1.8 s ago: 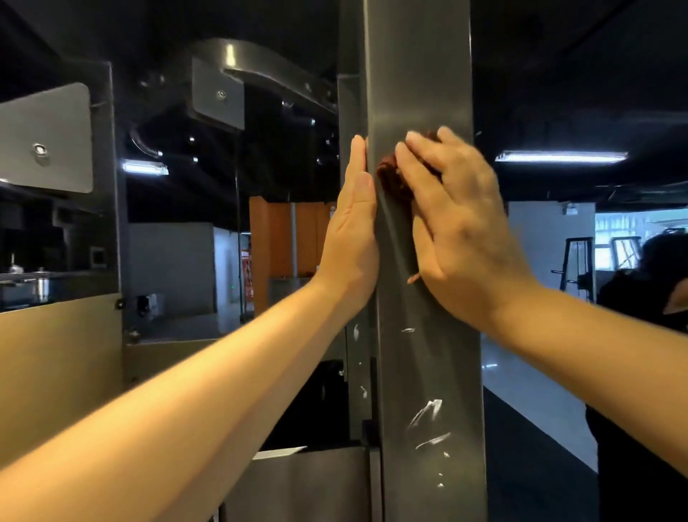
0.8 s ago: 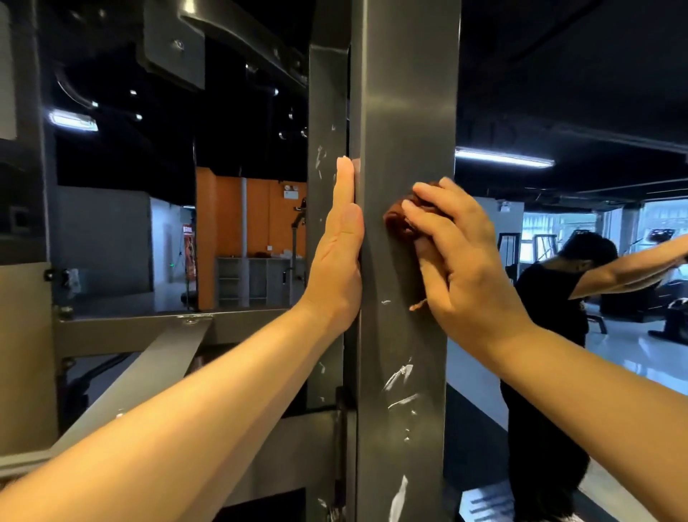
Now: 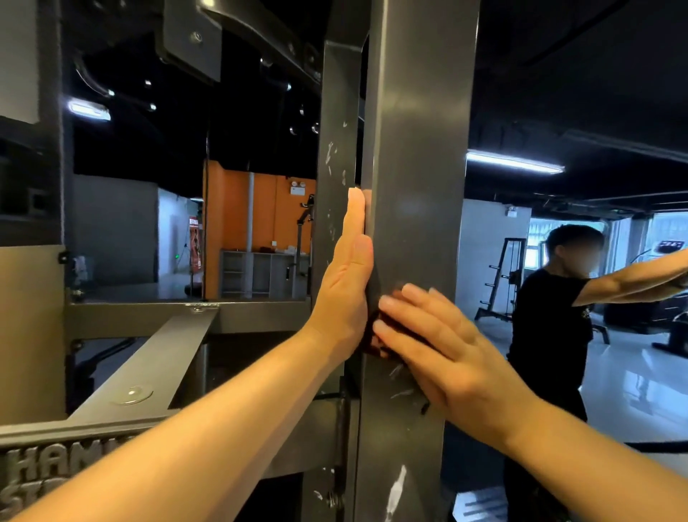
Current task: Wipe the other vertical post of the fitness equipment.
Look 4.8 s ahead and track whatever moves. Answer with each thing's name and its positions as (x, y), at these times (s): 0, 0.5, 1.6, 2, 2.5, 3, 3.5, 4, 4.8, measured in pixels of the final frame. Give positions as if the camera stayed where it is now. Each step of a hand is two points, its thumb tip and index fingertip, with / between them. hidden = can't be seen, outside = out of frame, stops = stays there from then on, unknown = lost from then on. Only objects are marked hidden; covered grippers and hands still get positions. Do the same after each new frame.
reddish-brown cleaning cloth: (387, 323) (381, 306) (376, 244) (376, 233) (366, 199) (366, 154) (376, 91) outside outside
left hand: (361, 237)/(353, 198) (356, 257)/(359, 224) (336, 211)/(352, 216) (346, 205)/(352, 189) (372, 189)/(359, 161) (367, 147)/(358, 108) (366, 74)/(362, 38) outside outside
right hand: (405, 345)/(380, 311) (397, 337)/(376, 293) (391, 152)/(401, 89) (395, 145)/(398, 86) (394, 149)/(399, 88) (392, 73)/(399, 8) (399, 9)/outside outside outside

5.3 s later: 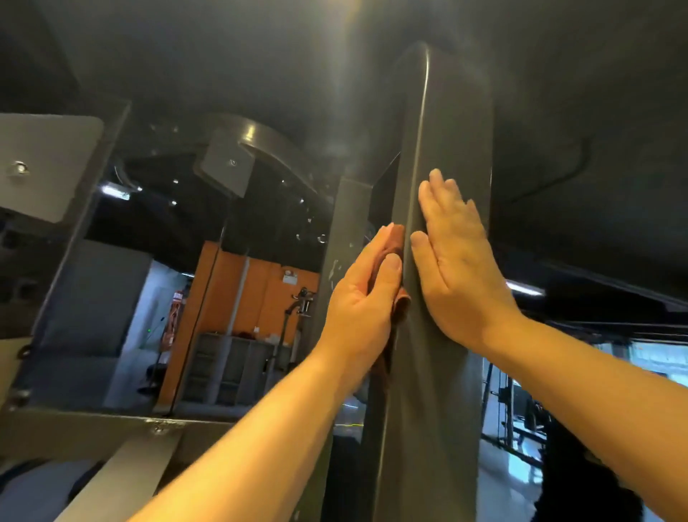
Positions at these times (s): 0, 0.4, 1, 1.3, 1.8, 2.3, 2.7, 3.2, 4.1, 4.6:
reddish-brown cleaning cloth: (391, 267) (381, 366) (372, 419) outside outside (382, 511) outside outside outside outside
left hand: (392, 259)/(391, 225) (375, 364)/(373, 320) (360, 413)/(363, 374) (354, 489)/(357, 453) outside outside/(399, 512) outside outside outside outside
right hand: (419, 233)/(426, 181) (412, 272)/(424, 217) (397, 368)/(414, 301) (399, 370)/(414, 302) (403, 416)/(408, 340) (415, 444)/(407, 370) (417, 468)/(405, 394) (411, 477)/(405, 392) outside/(381, 470) outside/(375, 468)

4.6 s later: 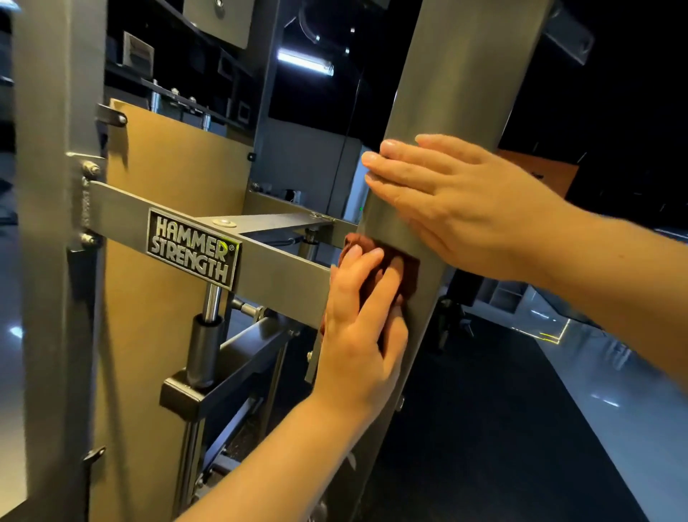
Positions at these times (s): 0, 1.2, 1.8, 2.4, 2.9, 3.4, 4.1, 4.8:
reddish-brown cleaning cloth: (381, 267) (369, 288) (345, 370) (339, 400) (333, 415) (328, 412) (341, 378) (320, 430)
left hand: (392, 303)/(392, 263) (384, 326)/(374, 287) (363, 406)/(350, 360) (352, 435)/(340, 391) (347, 448)/(335, 400) (348, 439)/(333, 395) (356, 404)/(348, 366) (328, 439)/(315, 404)
right hand: (403, 206)/(374, 165) (388, 229)/(368, 173) (378, 261)/(362, 192) (369, 283)/(349, 219) (357, 331)/(339, 251) (354, 319)/(338, 251) (356, 330)/(337, 258) (356, 331)/(333, 259)

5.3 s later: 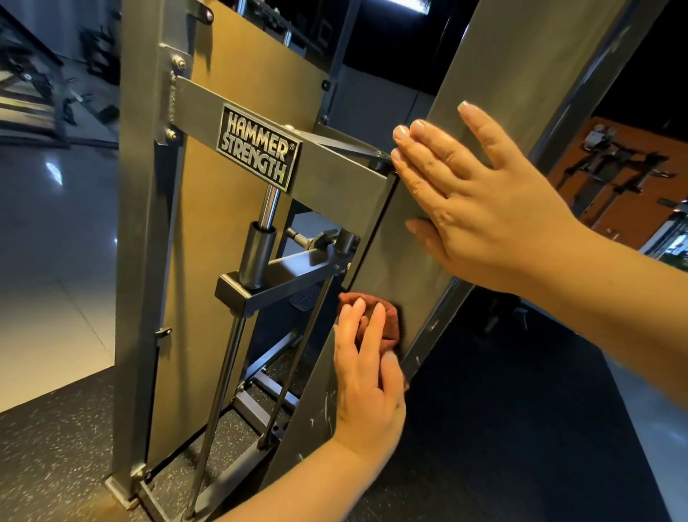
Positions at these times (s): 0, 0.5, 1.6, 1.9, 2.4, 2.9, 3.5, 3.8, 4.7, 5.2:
reddish-brown cleaning cloth: (372, 320) (335, 355) (327, 374) (358, 365) (362, 381) (363, 384) (355, 378) (357, 389) (324, 379) (330, 389)
left hand: (385, 347)/(377, 303) (340, 364)/(319, 330) (339, 383)/(313, 352) (373, 392)/(354, 351) (379, 409)/(366, 366) (379, 414)/(371, 369) (367, 413)/(363, 368) (368, 428)/(366, 382) (339, 395)/(314, 362) (347, 404)/(323, 372)
right hand: (407, 212)/(398, 140) (398, 233)/(393, 153) (379, 296)/(359, 229) (379, 303)/(357, 239) (379, 307)/(353, 246) (372, 327)/(346, 265) (371, 329)/(344, 266) (369, 328)/(343, 269) (357, 344)/(332, 286) (352, 351)/(326, 294)

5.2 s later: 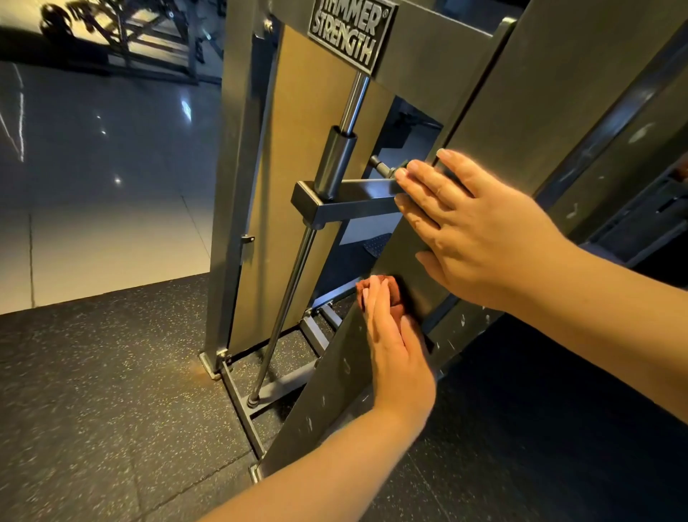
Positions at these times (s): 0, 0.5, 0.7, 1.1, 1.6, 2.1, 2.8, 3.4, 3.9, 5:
reddish-brown cleaning cloth: (382, 295) (379, 287) (349, 322) (363, 302) (374, 309) (357, 316) (368, 284) (373, 324) (363, 324) (344, 337)
left hand: (397, 315)/(377, 275) (394, 308)/(372, 270) (355, 325)/(333, 308) (371, 319)/(351, 284) (379, 333)/(363, 294) (363, 330)/(341, 300) (377, 301)/(367, 264) (378, 349)/(379, 310) (371, 344)/(361, 306) (351, 351)/(333, 323)
right hand: (412, 251)/(394, 186) (410, 256)/(389, 194) (406, 262)/(385, 201) (405, 267)/(382, 210) (405, 268)/(382, 209) (401, 271)/(379, 214) (396, 283)/(371, 230) (398, 281)/(373, 231) (398, 280)/(374, 230) (399, 286)/(372, 237)

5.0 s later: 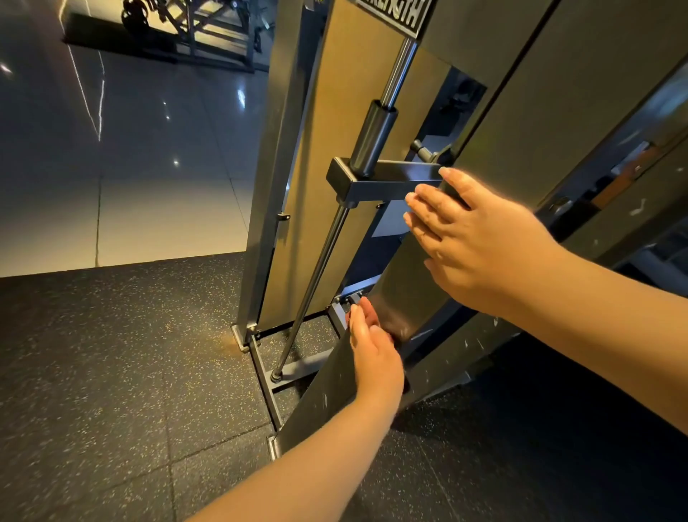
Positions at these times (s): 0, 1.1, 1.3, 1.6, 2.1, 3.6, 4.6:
reddish-brown cleaning cloth: (365, 313) (380, 303) (379, 317) (402, 336) (403, 321) (369, 290) (442, 184)
left hand: (371, 328)/(356, 299) (386, 314)/(385, 282) (385, 338)/(371, 307) (417, 336)/(398, 312) (411, 351)/(398, 308) (390, 291)/(380, 263) (466, 199)/(439, 156)
right hand: (425, 260)/(401, 208) (421, 288)/(396, 243) (422, 288)/(398, 243) (423, 281)/(400, 241) (420, 288)/(394, 242) (403, 301)/(381, 255) (489, 173)/(463, 113)

